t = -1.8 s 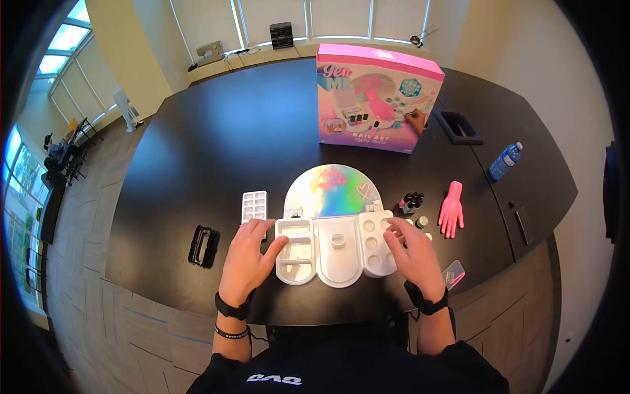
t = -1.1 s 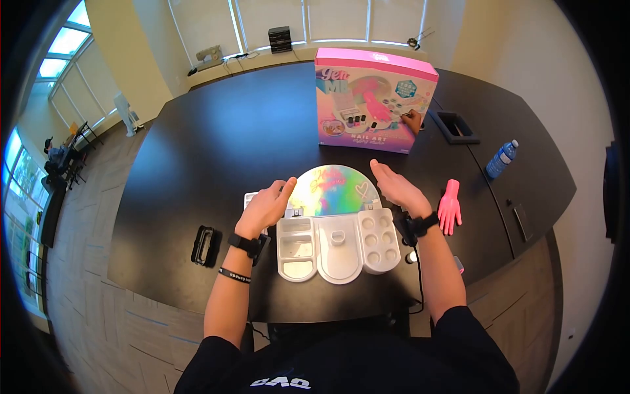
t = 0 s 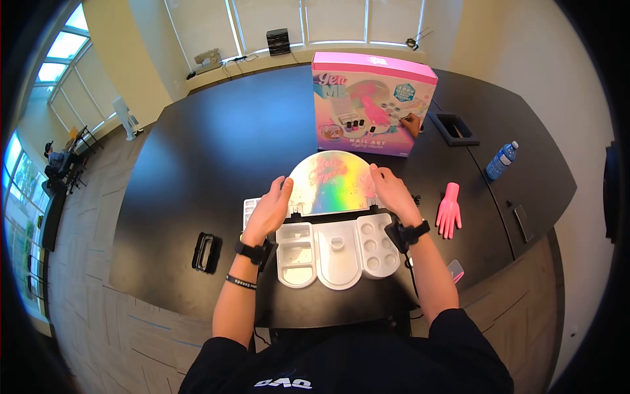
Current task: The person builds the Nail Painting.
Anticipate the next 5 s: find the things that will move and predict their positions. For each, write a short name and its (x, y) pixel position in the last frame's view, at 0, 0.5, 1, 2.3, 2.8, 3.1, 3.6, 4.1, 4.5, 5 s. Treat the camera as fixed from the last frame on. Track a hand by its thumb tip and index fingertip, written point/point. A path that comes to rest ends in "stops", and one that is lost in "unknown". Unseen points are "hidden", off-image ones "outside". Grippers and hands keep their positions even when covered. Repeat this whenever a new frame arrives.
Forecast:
holographic semicircular lid of nail station: (332, 184) (331, 190) (332, 198) (333, 207) stops
pink practice hand: (449, 211) (449, 211) (449, 211) (449, 211) (449, 211) (449, 211) (448, 207) (448, 208) (448, 206) (458, 199)
left hand: (289, 176)/(281, 176) (263, 209)/(270, 193) (269, 217)/(279, 203) (277, 228)/(280, 214) (282, 229)/(280, 214) (284, 234)/(277, 215) (279, 241)/(270, 219) (278, 245)/(271, 225) stops
right hand: (370, 164)/(379, 170) (389, 194)/(389, 184) (386, 205)/(387, 190) (384, 213)/(386, 201) (382, 216)/(386, 202) (404, 210)/(410, 196) (436, 210)/(448, 192) (436, 217)/(457, 193) (436, 221)/(456, 196) (445, 212)/(467, 187)

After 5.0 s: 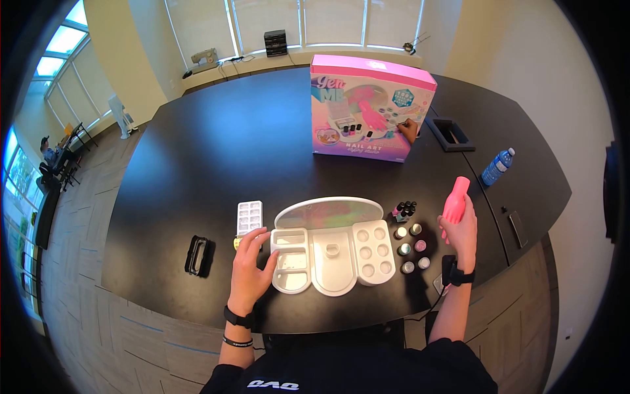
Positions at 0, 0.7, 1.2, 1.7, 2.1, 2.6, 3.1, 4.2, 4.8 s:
pink practice hand: (454, 206) (376, 237) (353, 247) (338, 250) (334, 251) stops
left hand: (275, 251)/(269, 232) (333, 273)/(329, 241) (344, 286)/(346, 249) (329, 284)/(328, 254) (324, 285)/(324, 254) (322, 285)/(322, 254) (321, 285)/(321, 253) (321, 284)/(321, 251) (328, 281)/(328, 247)
right hand: (440, 218)/(463, 194) (362, 261)/(387, 219) (340, 275)/(361, 230) (342, 267)/(347, 242) (338, 268)/(342, 245) stops

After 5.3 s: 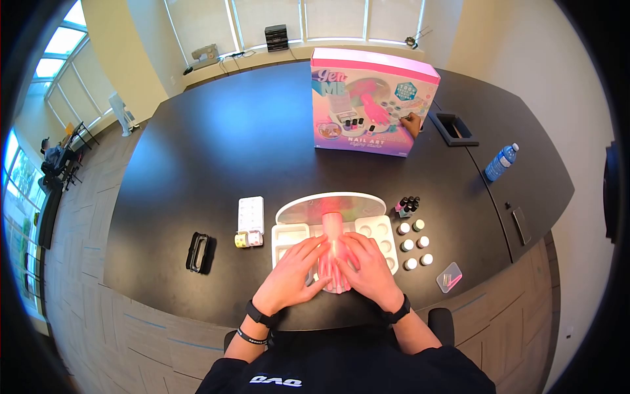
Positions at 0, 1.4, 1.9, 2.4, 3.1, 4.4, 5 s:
white compartment case of nails: (251, 214) (257, 209) (257, 207) (255, 194) (281, 220) (290, 222) (287, 224)
left hand: (329, 276)/(329, 242) (265, 218)/(254, 190) (263, 214)/(254, 190) (267, 198)/(249, 172) (297, 222)/(271, 201) (303, 228)/(278, 206) (240, 232)/(231, 208)
right hand: (337, 259)/(341, 236) (418, 236)/(425, 219) (422, 238)/(426, 229) (424, 236)/(426, 231) stops

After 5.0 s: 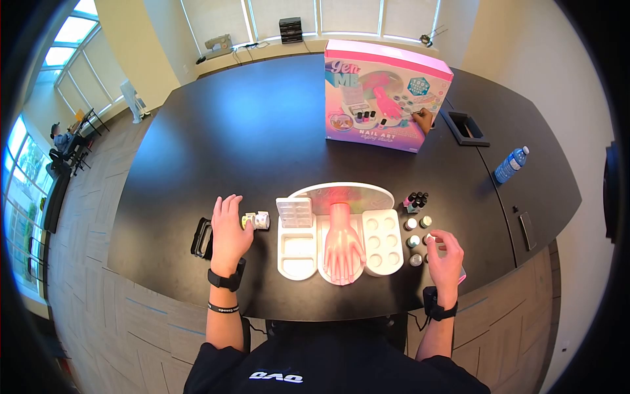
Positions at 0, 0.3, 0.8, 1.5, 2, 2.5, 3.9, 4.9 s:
yellow sticker roll: (248, 222) (248, 222) (249, 221) (254, 221) (282, 236) (292, 245) stops
left hand: (247, 219)/(239, 194) (249, 231)/(247, 202) (248, 228)/(251, 209) (257, 227)/(250, 213) (282, 242)/(280, 228) (288, 247)/(287, 242) (290, 249)/(286, 245) (267, 223)/(259, 215)

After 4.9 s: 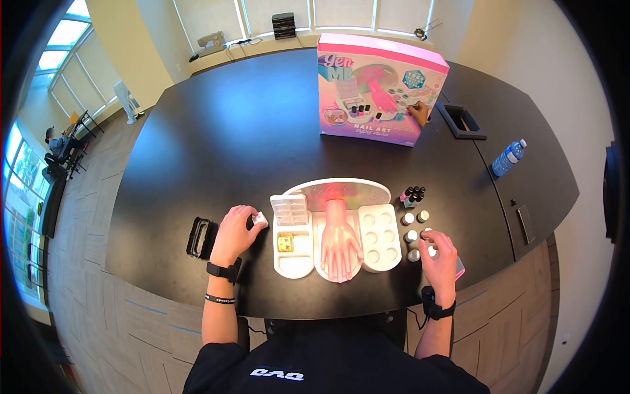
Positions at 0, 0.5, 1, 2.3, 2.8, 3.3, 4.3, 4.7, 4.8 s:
pale pink sticker roll: (259, 219) (256, 219) (286, 233) (299, 241) stops
left hand: (263, 221)/(254, 213) (260, 224)/(251, 213) (287, 241)/(284, 223) (302, 248)/(303, 233) (301, 246)/(302, 233) (295, 245)/(292, 230) (279, 244)/(274, 232) stops

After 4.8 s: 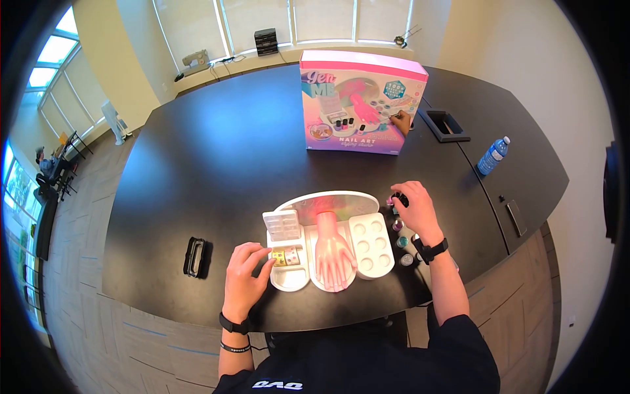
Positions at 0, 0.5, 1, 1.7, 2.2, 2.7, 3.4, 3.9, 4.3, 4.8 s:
light pink nail polish bottle: (392, 201) (392, 207) (360, 238) (317, 265) (280, 269) (274, 276) (276, 274) (277, 274) (277, 275) hidden
bright pink nail polish bottle: hidden hidden hidden hidden (405, 202) (405, 202) (405, 202) (404, 198) (404, 187) (365, 222)
left hand: (272, 260)/(268, 248) (285, 260)/(284, 249) (319, 271)/(317, 253) (319, 273)/(316, 245) (286, 272)/(282, 259) (281, 277)/(278, 268) (280, 277)/(277, 267) (280, 277)/(276, 266) (285, 276)/(278, 254) (300, 268)/(296, 249)
right hand: (396, 197)/(394, 188) (395, 206)/(395, 194) (362, 241)/(363, 225) (326, 269)/(322, 252) (361, 242)/(361, 228) (411, 200)/(413, 191) (412, 191)/(409, 184) (404, 195)/(400, 190) (410, 185)/(408, 173) (374, 221)/(378, 214)

